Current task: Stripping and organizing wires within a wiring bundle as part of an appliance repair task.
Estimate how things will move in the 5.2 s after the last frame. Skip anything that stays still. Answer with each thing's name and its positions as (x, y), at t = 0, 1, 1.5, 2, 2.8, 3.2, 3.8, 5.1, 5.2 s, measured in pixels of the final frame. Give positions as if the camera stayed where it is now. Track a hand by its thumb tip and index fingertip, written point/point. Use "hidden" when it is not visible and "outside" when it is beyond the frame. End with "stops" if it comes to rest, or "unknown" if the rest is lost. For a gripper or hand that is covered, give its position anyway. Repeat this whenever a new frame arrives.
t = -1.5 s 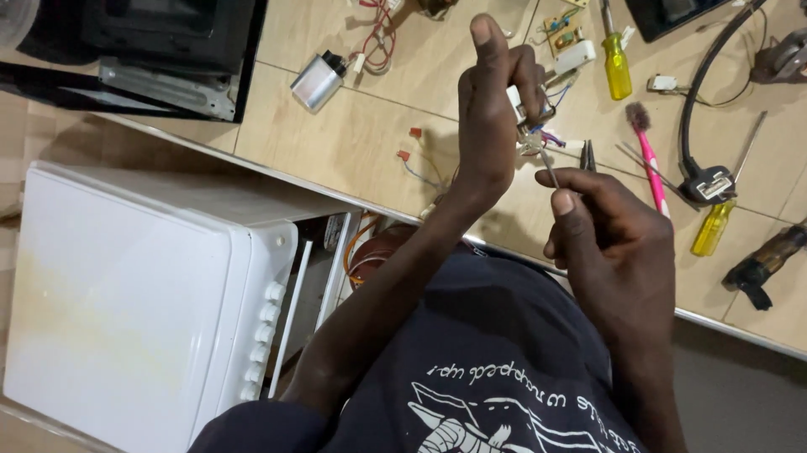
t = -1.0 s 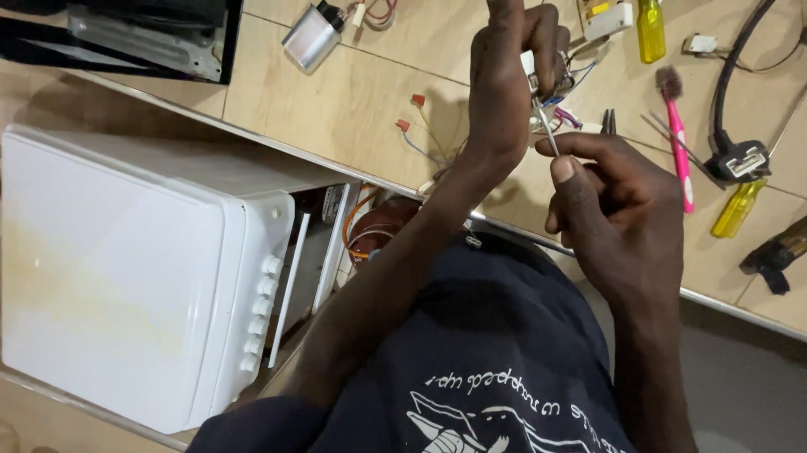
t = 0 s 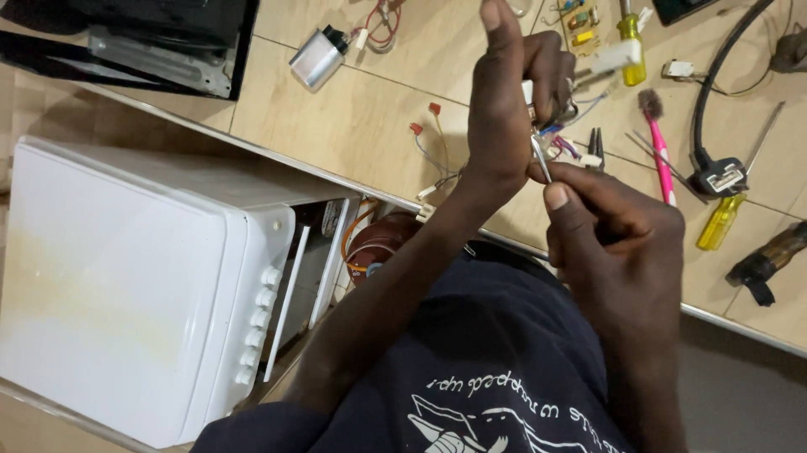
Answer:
multicolored wire bundle with white switches and connectors: (547, 128) (560, 133) (569, 130) (581, 142) (585, 152) (580, 147) (593, 127) (624, 75) (629, 72)
thin metal tweezers: (543, 165) (546, 164) (548, 172) (560, 185) (551, 195) (555, 193) (567, 173) (587, 131) (597, 138)
left hand: (490, 14)/(540, 110) (535, 5)/(546, 104) outside/(551, 105) outside/(560, 113) (495, 7)/(561, 126) outside/(561, 123) outside/(586, 112) outside/(594, 50) outside/(598, 44)
right hand: (550, 188)/(534, 166) (556, 178)/(548, 157) (557, 200)/(544, 171) (569, 217)/(549, 187) (562, 225)/(563, 180) (564, 221)/(538, 190) (581, 208)/(567, 169) (610, 156)/(585, 167) (622, 166)/(575, 183)

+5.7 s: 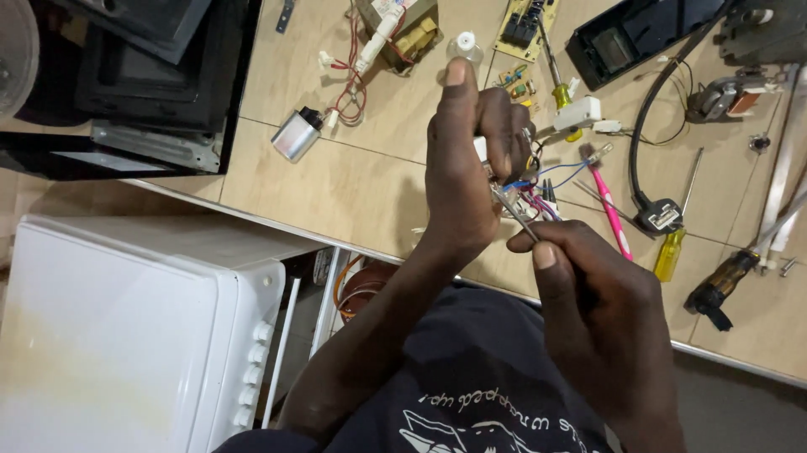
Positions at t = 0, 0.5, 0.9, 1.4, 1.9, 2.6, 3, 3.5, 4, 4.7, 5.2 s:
multicolored wire bundle with white switches and connectors: (521, 187) (510, 209) (507, 214) (509, 215) (497, 211) (506, 214) (506, 219) (505, 210) (517, 207) (517, 201) (526, 198)
thin metal tweezers: (522, 223) (523, 223) (540, 225) (508, 241) (496, 235) (495, 237) (501, 245) (504, 251) (500, 232) (497, 220) (512, 235)
left hand: (457, 68)/(493, 162) (491, 86)/(507, 194) (480, 80)/(496, 183) (459, 78)/(490, 184) (405, 97)/(478, 193) (435, 85)/(477, 190) (452, 86)/(483, 193) (408, 102)/(479, 197) (434, 82)/(475, 185) (458, 79)/(487, 177) (429, 85)/(487, 176)
right hand: (543, 249)/(514, 255) (564, 253)/(540, 228) (569, 252)/(535, 226) (535, 278)/(501, 226) (526, 277)/(502, 230) (522, 283)/(496, 230) (524, 287)/(502, 238) (526, 294)/(499, 240) (542, 282)/(517, 230) (546, 260)/(519, 212) (522, 262)/(522, 222)

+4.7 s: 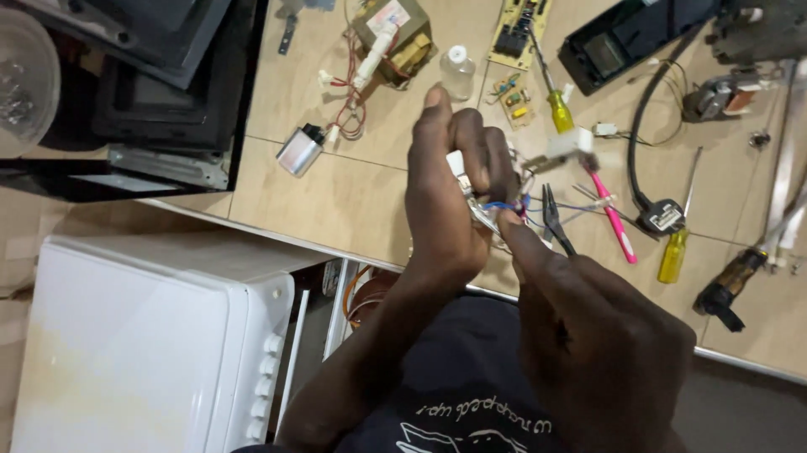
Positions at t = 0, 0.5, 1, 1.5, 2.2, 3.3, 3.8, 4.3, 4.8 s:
multicolored wire bundle with white switches and connectors: (503, 205) (510, 201) (509, 200) (517, 199) (496, 201) (495, 199) (491, 200) (486, 198) (489, 188)
thin metal tweezers: (488, 224) (503, 239) (491, 225) (492, 217) hidden hidden (536, 217) (527, 237) (531, 220)
left hand: (441, 94)/(474, 183) (414, 100)/(472, 182) (425, 93)/(463, 177) (451, 94)/(472, 173) (417, 85)/(483, 170) (448, 99)/(496, 176) (486, 119)/(461, 192) (479, 130)/(486, 189) (485, 130)/(480, 202)
right hand: (538, 261)/(509, 216) (514, 264)/(513, 226) (518, 242)/(503, 220) (524, 236)/(512, 212) (474, 220)/(505, 176) (483, 205)/(504, 183) (494, 184)/(507, 194) (489, 198)/(506, 208) (492, 194)/(500, 195)

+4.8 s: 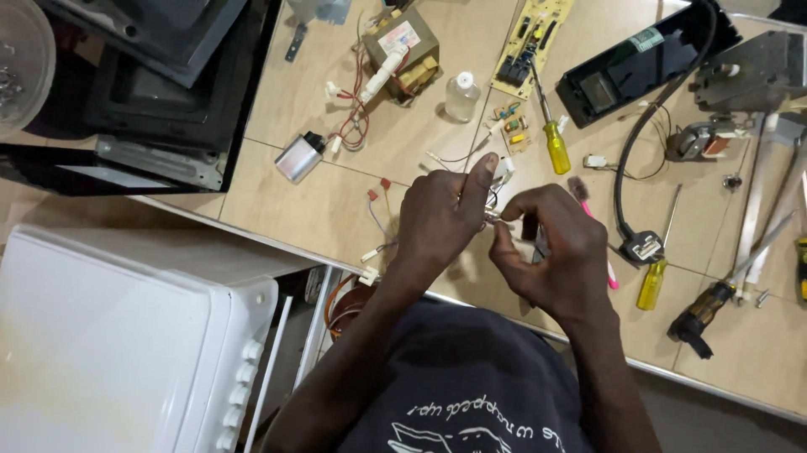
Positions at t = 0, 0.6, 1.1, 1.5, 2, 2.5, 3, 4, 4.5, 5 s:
thin metal tweezers: (532, 245) (512, 226) (506, 222) (512, 232) (520, 226) (509, 225) (516, 217) (507, 216) (497, 234) (487, 234)
left hand: (495, 158)/(482, 224) (496, 156)/(492, 223) (490, 158)/(490, 194) (495, 161)/(498, 191) (499, 157)/(498, 192) (490, 162)/(494, 188) (495, 168)/(484, 207) (457, 165)/(470, 188) (454, 120)/(474, 181) (451, 120)/(478, 182)
right hand: (496, 217)/(505, 219) (485, 207)/(487, 210) (490, 203)/(501, 218) (491, 204)/(504, 228) (488, 203)/(508, 203) (489, 207)/(494, 214) (512, 214)/(509, 192) (492, 215)/(493, 207) (511, 254)/(499, 253) (501, 255)/(480, 266)

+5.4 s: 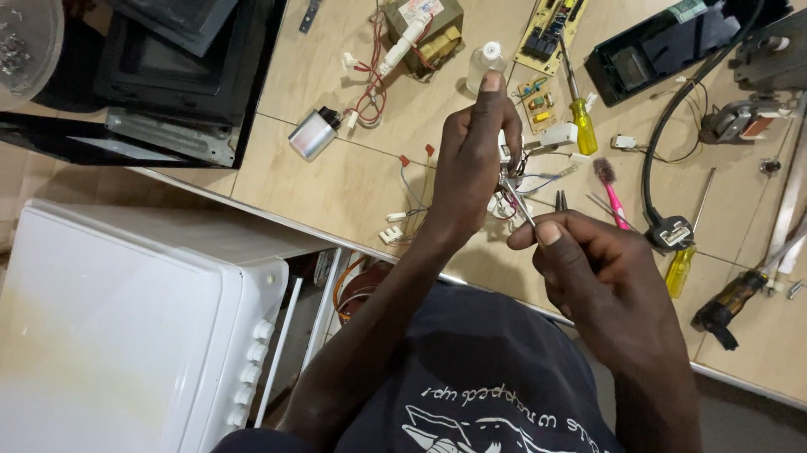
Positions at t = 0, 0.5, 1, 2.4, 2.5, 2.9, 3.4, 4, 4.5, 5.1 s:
thin metal tweezers: (522, 208) (526, 218) (505, 201) (502, 189) (503, 189) (515, 196) (517, 202) (508, 198) (498, 191) (498, 185)
left hand: (495, 83)/(511, 154) (518, 90)/(526, 167) (475, 87)/(495, 148) (494, 84)/(501, 139) (498, 86)/(503, 139) (503, 73)/(509, 143) (503, 76)/(517, 149) (498, 78)/(509, 153) (493, 88)/(500, 147) (480, 86)/(500, 138)
right hand: (545, 230)/(507, 250) (542, 234)/(513, 254) (517, 227)/(508, 229) (515, 207)/(500, 222) (514, 208)/(501, 219) (532, 218)/(497, 232) (524, 222)/(506, 241) (516, 215)/(503, 237) (506, 210)/(491, 210) (503, 210)/(492, 204)

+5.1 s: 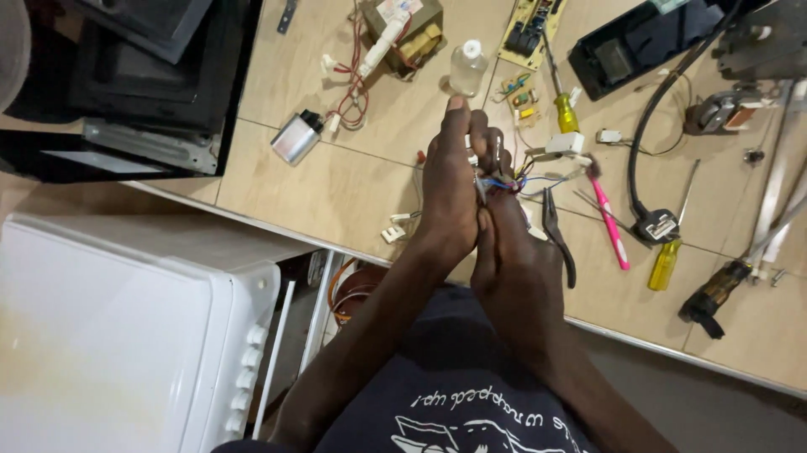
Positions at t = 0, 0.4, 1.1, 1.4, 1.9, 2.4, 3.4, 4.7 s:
thin metal tweezers: (480, 194) (482, 201) (495, 207) (489, 209) (487, 216) (520, 215) hidden hidden
left hand: (458, 95)/(480, 147) (461, 98)/(480, 153) (461, 100)/(480, 156) (456, 102)/(482, 162) (443, 118)/(480, 174) (431, 108)/(476, 163) (501, 120)/(500, 181) (474, 115)/(501, 170)
right hand: (485, 219)/(475, 213) (497, 212)/(479, 231) (509, 220)/(488, 243) (507, 222)/(482, 247) (499, 223)/(478, 241) (486, 214)/(497, 185) (498, 193)/(506, 201) (504, 195)/(511, 202)

